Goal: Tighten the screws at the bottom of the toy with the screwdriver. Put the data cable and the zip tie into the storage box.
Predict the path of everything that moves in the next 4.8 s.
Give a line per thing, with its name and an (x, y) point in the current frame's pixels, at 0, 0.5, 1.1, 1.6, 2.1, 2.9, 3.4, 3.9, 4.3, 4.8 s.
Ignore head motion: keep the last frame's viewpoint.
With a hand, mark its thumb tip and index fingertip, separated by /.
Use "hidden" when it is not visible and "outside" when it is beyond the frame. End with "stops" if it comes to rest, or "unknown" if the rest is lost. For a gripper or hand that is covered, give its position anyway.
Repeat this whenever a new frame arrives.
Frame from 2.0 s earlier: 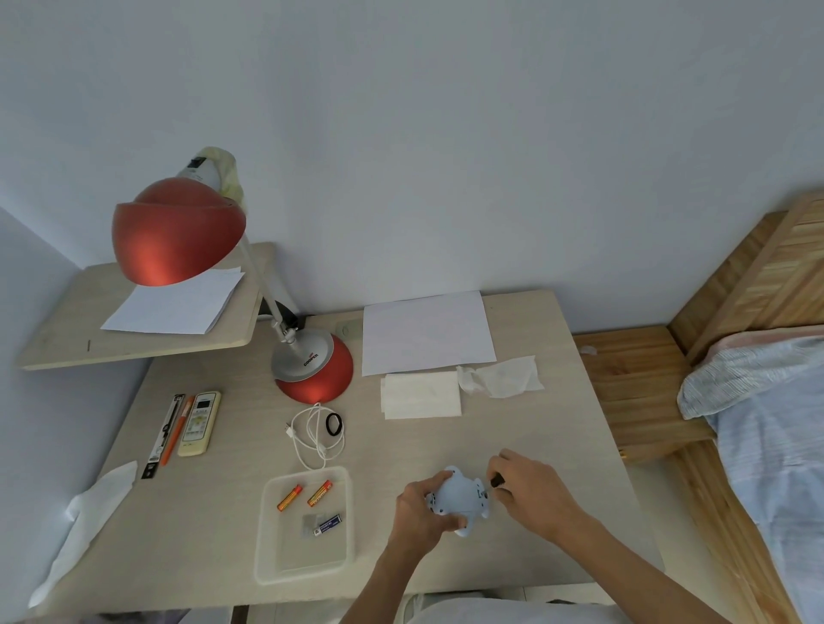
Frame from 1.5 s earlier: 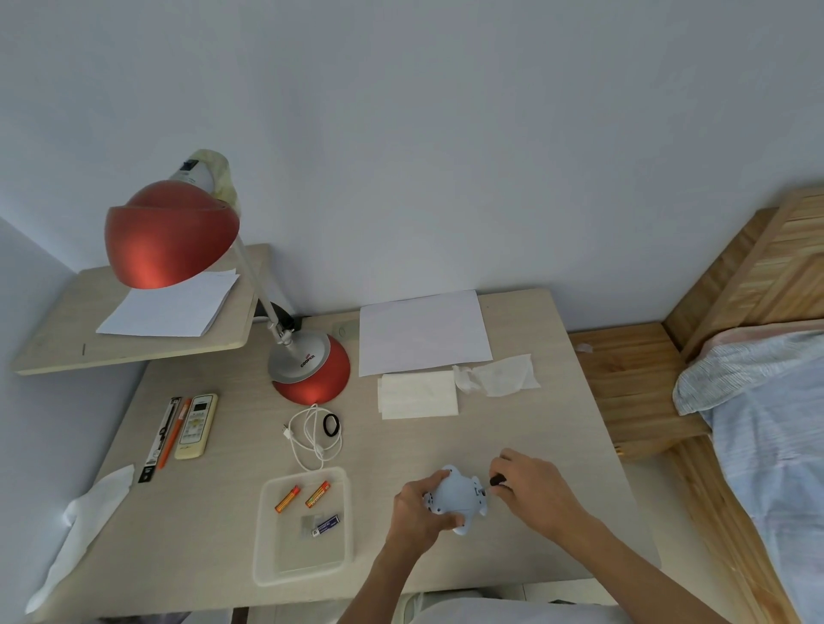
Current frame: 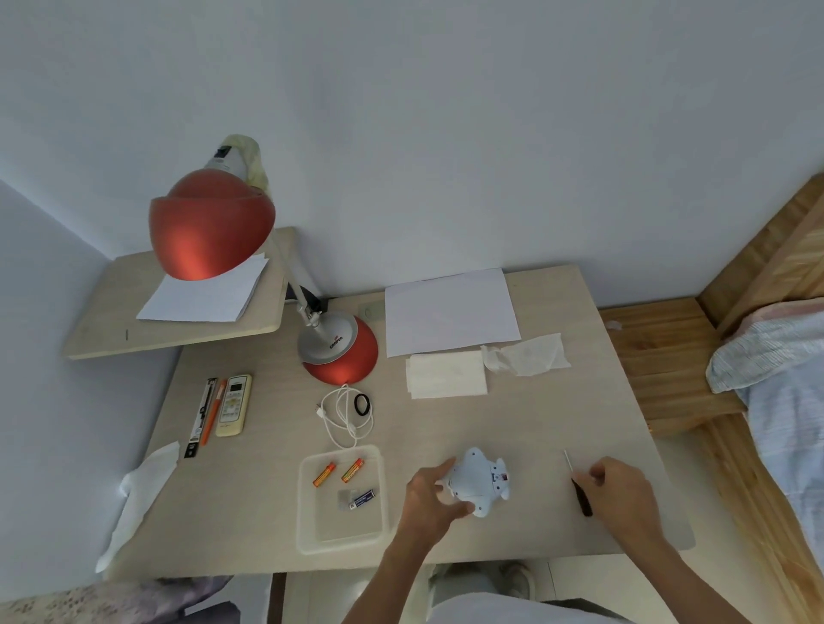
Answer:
white data cable: (344, 417) (344, 417) (344, 417) (345, 418) (340, 414) (295, 493) (310, 501) (299, 499) (318, 502) (318, 502)
black looped zip tie: (362, 404) (362, 404) (359, 402) (365, 406) (370, 407) (342, 486) (341, 501) (342, 504) (353, 509) (353, 509)
left hand: (476, 508)/(453, 457) (335, 430)/(318, 410) (355, 412)/(333, 399) (351, 423)/(342, 405) (337, 419)/(336, 401) (308, 494)/(306, 468) (323, 507)/(331, 475) (314, 503)/(319, 466) (315, 494)/(312, 453) (328, 507)/(306, 467)
right hand: (577, 476)/(593, 491) (475, 425)/(480, 427) (369, 411)/(374, 415) (374, 406)/(375, 409) (381, 412)/(382, 412) (374, 481)/(371, 484) (373, 500)/(369, 502) (374, 499)/(380, 505) (416, 489)/(424, 479) (539, 504)/(547, 460)

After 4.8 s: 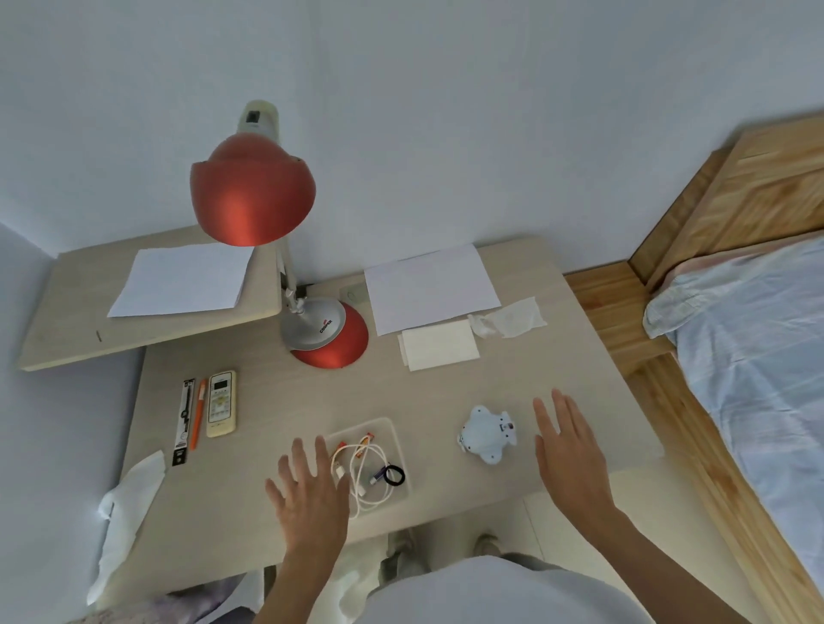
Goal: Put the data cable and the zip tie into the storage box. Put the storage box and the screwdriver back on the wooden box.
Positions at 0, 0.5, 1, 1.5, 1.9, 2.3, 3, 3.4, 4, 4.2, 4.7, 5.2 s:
black-handled screwdriver: (566, 421) (566, 421) (564, 417) (561, 418) (528, 411) (510, 387) outside outside hidden hidden hidden hidden
translucent plastic storage box: (367, 470) (367, 470) (367, 470) (362, 466) (362, 448) (386, 434) (523, 511) outside hidden hidden hidden hidden
left hand: (347, 484)/(317, 450) (332, 512)/(309, 458) (324, 515)/(314, 483) (321, 500)/(318, 473) (317, 481)/(313, 446) (326, 459)/(310, 413) (408, 488)/(433, 409) outside unknown
right hand: (544, 442)/(546, 403) (570, 430)/(573, 428) (569, 425)/(584, 420) (563, 422)/(571, 428) (527, 410)/(527, 404) (505, 387)/(498, 379) (718, 598)/(708, 560) outside unknown

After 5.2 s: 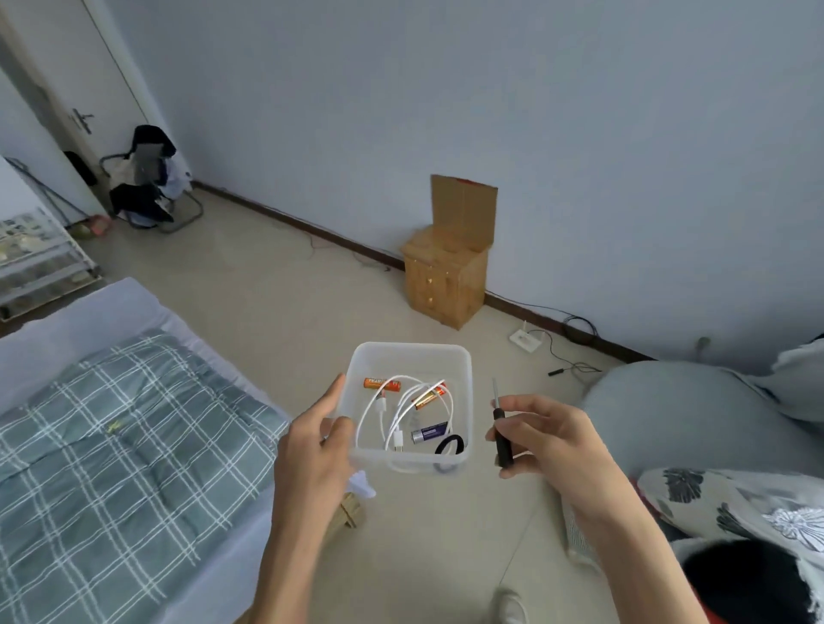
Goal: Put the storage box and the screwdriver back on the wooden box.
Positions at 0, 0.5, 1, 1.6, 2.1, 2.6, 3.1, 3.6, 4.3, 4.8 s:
black-handled screwdriver: (500, 425) (512, 287) (460, 216) (430, 182) (427, 157) (430, 180) (447, 231) (455, 254) (453, 253) (444, 219)
translucent plastic storage box: (408, 405) (447, 268) (413, 203) (398, 173) (398, 142) (412, 158) (429, 205) (435, 233) (434, 234) (430, 206)
left hand: (342, 422)/(347, 369) (404, 283)/(401, 252) (384, 215)/(385, 193) (373, 176)/(370, 163) (378, 147)/(380, 133) (396, 160)/(402, 151) (414, 208)/(420, 200) (421, 236)/(426, 229) (424, 234)/(424, 232) (427, 210)/(426, 214)
right hand: (505, 425)/(497, 410) (517, 281)/(510, 275) (462, 211)/(459, 207) (431, 177)/(429, 176) (427, 152)/(427, 152) (430, 180)/(431, 178) (449, 229)/(451, 230) (456, 254)/(457, 255) (453, 254)/(454, 254) (435, 221)/(439, 226)

